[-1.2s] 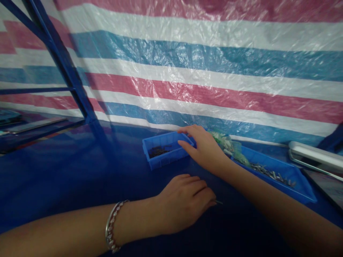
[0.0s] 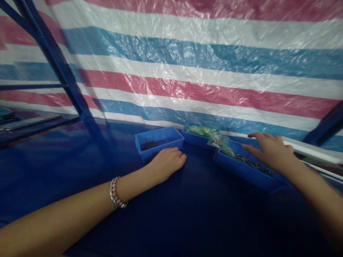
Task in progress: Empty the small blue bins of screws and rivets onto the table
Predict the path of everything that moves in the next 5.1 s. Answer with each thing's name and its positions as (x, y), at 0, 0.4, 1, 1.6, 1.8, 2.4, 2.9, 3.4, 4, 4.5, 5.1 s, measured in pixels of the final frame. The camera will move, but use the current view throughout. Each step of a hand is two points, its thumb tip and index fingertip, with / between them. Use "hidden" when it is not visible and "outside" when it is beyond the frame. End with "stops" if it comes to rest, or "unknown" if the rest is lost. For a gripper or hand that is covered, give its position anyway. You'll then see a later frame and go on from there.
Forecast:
small blue plastic bin: (159, 143) (159, 143) (160, 139) (162, 142) (157, 140) (153, 141) (153, 141) (162, 140) (159, 145) (164, 138) (167, 146)
long blue plastic bin: (249, 167) (248, 166) (249, 166) (246, 158) (247, 154) (245, 153) (241, 147) (240, 146) (237, 144) (226, 148) (226, 149)
pile of black screws: (150, 146) hidden hidden (151, 145) (145, 145) (142, 149) (142, 151) (149, 152) (159, 153) hidden hidden
pile of silver rivets: (252, 165) (244, 160) (242, 160) (239, 156) (239, 155) (234, 153) (238, 173) (238, 174) (223, 169) (233, 172) (233, 172)
small green plastic packet: (215, 139) (215, 139) (215, 139) (213, 142) (195, 159) stops
green plastic packet: (227, 150) (227, 150) (227, 150) (226, 147) (226, 147) (224, 152) (206, 180) stops
left hand: (179, 162)/(180, 161) (164, 134)/(166, 131) (167, 149)/(167, 144) (165, 159)/(174, 151) (164, 154)/(169, 147) (161, 157)/(168, 146) (163, 157)/(172, 149) (161, 138)/(162, 129) (147, 135)/(156, 133) (156, 145)/(164, 145) (161, 163)/(171, 163)
right hand: (243, 142)/(246, 137) (243, 148)/(240, 146) (247, 146)/(243, 144) (249, 141)/(244, 142) (250, 140)/(246, 141) (248, 137)/(247, 138) (243, 145)/(244, 141) (250, 147)/(240, 144) (236, 149)/(233, 150) (228, 161)/(227, 161) (226, 163)/(225, 165)

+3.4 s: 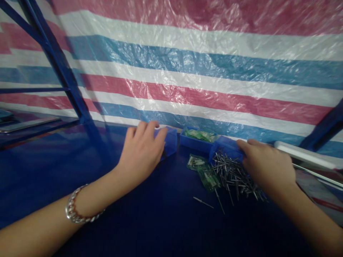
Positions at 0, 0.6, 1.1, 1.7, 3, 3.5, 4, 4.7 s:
small blue plastic bin: (161, 144) (157, 149) (163, 143) (166, 150) (144, 142) (141, 140) stops
long blue plastic bin: (236, 152) (231, 151) (224, 154) (225, 156) (243, 151) (243, 150) (243, 148) (238, 148)
blue bin for green packets: (198, 141) (198, 141) (198, 141) (198, 141) (198, 141) (197, 140) (195, 131) (201, 135)
pile of black screws: (148, 156) (157, 158) hidden hidden (159, 170) stops
pile of silver rivets: (236, 178) (221, 174) (231, 177) stops
bunch of green packets: (200, 135) (200, 135) (200, 135) (200, 135) (200, 135) (200, 134) (198, 128) (205, 147)
left hand: (160, 142)/(161, 134) (146, 140)/(155, 137) (155, 150)/(162, 150) (159, 168)/(169, 167) (136, 124)/(134, 121) (188, 142)/(189, 136) (194, 143)/(194, 138) (201, 137)/(202, 130)
right hand: (247, 152)/(237, 149) (233, 154)/(231, 155) (226, 166)/(224, 166) (224, 168)/(223, 170) (255, 138)/(255, 136) unknown

